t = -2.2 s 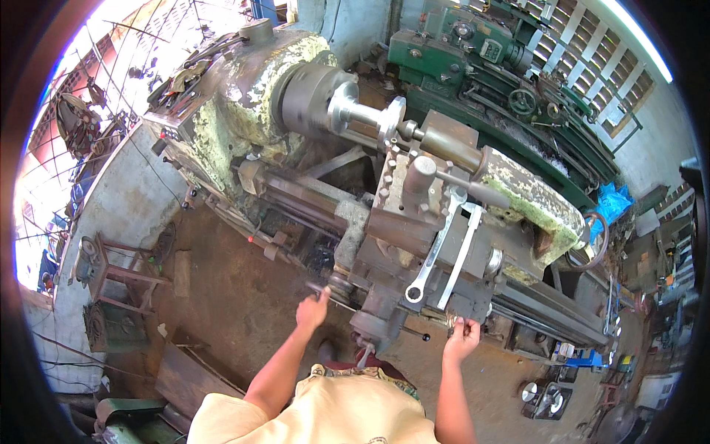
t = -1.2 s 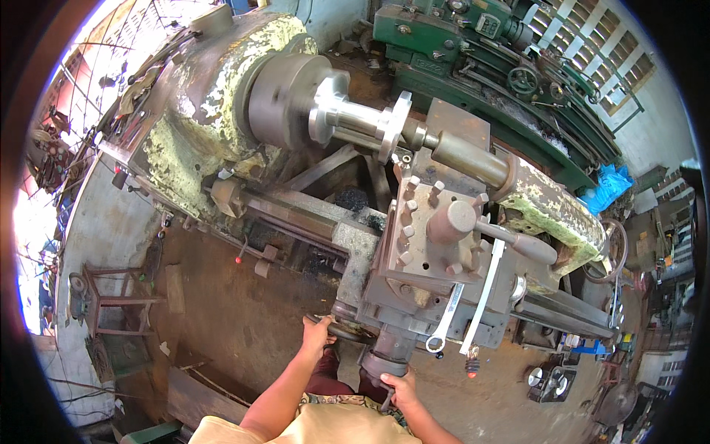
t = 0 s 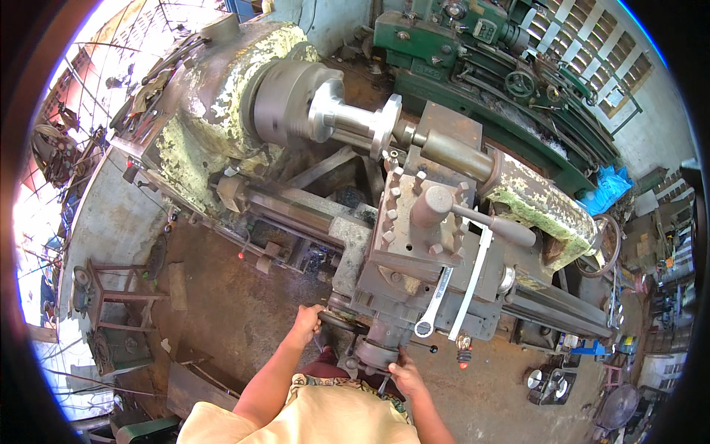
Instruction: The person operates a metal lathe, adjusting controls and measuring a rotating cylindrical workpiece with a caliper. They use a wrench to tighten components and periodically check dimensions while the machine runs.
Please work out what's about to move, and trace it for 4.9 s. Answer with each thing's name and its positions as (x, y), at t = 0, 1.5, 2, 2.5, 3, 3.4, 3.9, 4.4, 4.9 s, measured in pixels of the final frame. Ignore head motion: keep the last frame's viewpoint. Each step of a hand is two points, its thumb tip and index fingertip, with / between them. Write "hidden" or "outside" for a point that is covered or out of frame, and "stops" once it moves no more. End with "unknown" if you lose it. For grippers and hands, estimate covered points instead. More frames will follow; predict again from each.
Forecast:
left hand: (323, 307)/(316, 309) (320, 307)/(308, 308) (347, 324)/(306, 309) (336, 334)/(308, 308) (305, 380)/(296, 379) (301, 377)/(292, 370) (318, 332)/(298, 315) (344, 317)/(310, 294) (299, 375)/(293, 373)
right hand: (389, 365)/(393, 343) (417, 343)/(417, 346) (466, 354)/(464, 358) (466, 324)/(471, 327) (472, 320)/(477, 324) stops

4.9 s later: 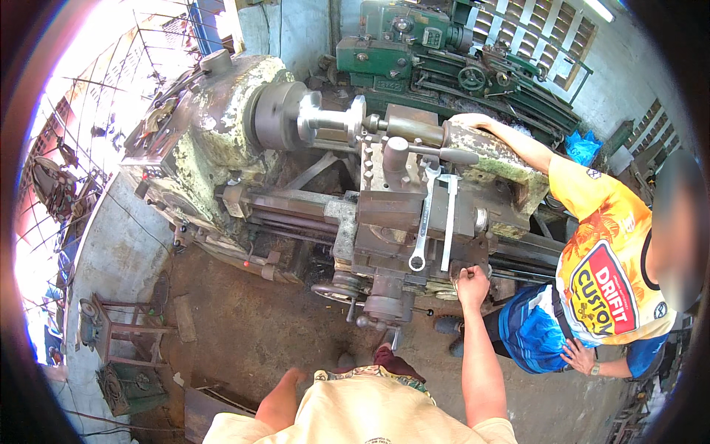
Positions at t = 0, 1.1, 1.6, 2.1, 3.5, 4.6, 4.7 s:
left hand: (314, 375)/(309, 376) (326, 379)/(325, 382) (346, 385)/(342, 385) (359, 396)/(354, 402) (346, 405)/(340, 406) (299, 377)/(298, 377) (300, 374)/(298, 375)
right hand: (464, 269)/(467, 273) (451, 269)/(453, 269) (443, 275)/(446, 275) (445, 268)/(445, 263) (443, 279)/(447, 279) (458, 276)/(461, 276) (458, 276)/(461, 277)

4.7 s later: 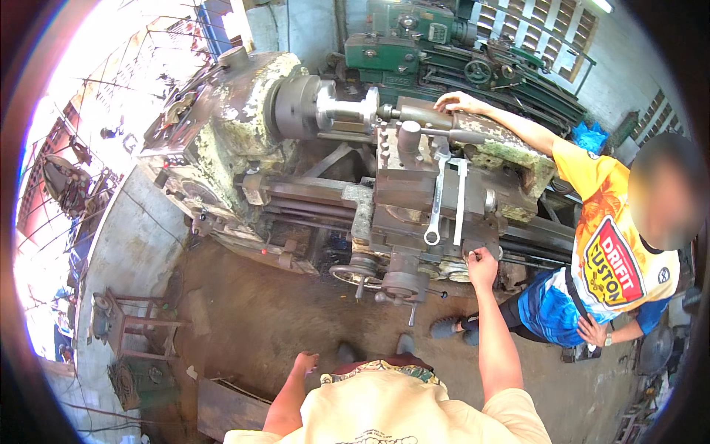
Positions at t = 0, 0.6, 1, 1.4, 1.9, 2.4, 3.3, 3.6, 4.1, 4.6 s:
left hand: (319, 358)/(317, 359) (334, 365)/(330, 365) stops

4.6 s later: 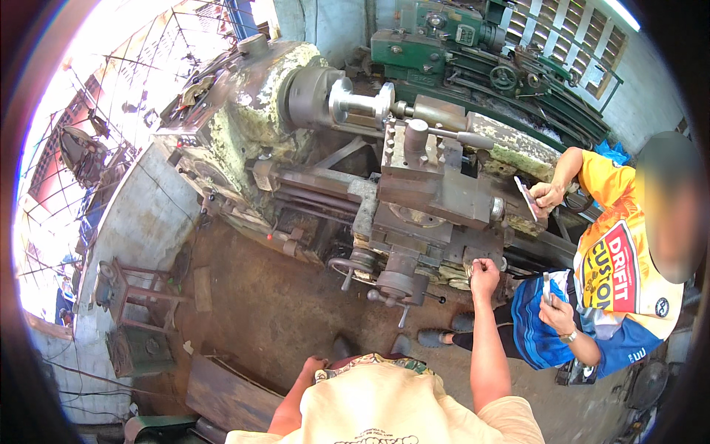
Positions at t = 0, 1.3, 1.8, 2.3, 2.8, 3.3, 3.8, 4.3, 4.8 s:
left hand: (328, 361)/(323, 360) (345, 356)/(338, 356) (332, 353)/(327, 353) (321, 371)/(316, 368) (318, 364)/(314, 360) (327, 362)/(322, 360) (318, 369)/(312, 365) (319, 360)/(318, 361) (324, 362)/(320, 362)

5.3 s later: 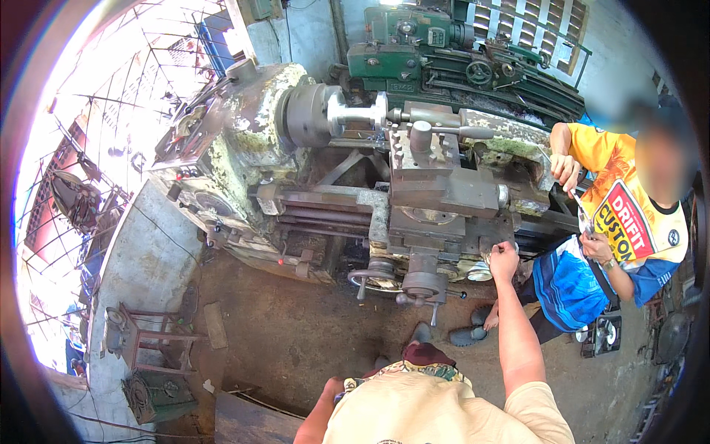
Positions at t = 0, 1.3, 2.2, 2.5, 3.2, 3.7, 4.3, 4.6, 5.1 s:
left hand: (350, 384)/(344, 383) (353, 384)/(349, 385) (351, 383)/(345, 383) (351, 383)/(345, 383) (344, 382)/(340, 385) (359, 319)/(356, 315) (379, 283)/(349, 277) stops
right hand: (495, 245)/(497, 247) (496, 245)/(498, 247) (497, 246)/(498, 248) (497, 246)/(498, 248) (494, 248)/(496, 250) (496, 253)/(498, 253) (496, 256)/(496, 256) (497, 256)/(499, 256) (506, 261)/(504, 261)

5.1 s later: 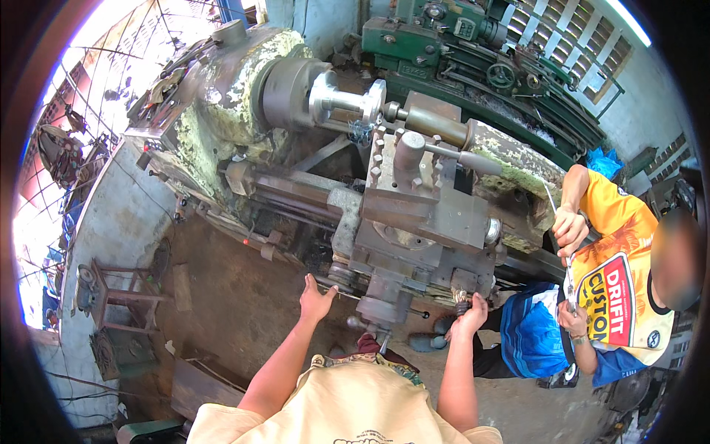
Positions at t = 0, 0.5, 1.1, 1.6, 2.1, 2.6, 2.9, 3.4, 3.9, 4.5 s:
left hand: (336, 288)/(307, 275) (335, 288)/(305, 278) (332, 276)/(300, 278) (327, 277)/(297, 276) (331, 277)/(299, 277) (330, 274)/(302, 277) (330, 274)/(302, 276) (329, 274)/(303, 277) stops
right hand: (478, 295)/(476, 294) (440, 310)/(436, 315) (434, 313)/(424, 314) (437, 315)/(425, 316) (464, 311)/(458, 313) (464, 291)/(467, 297) stops

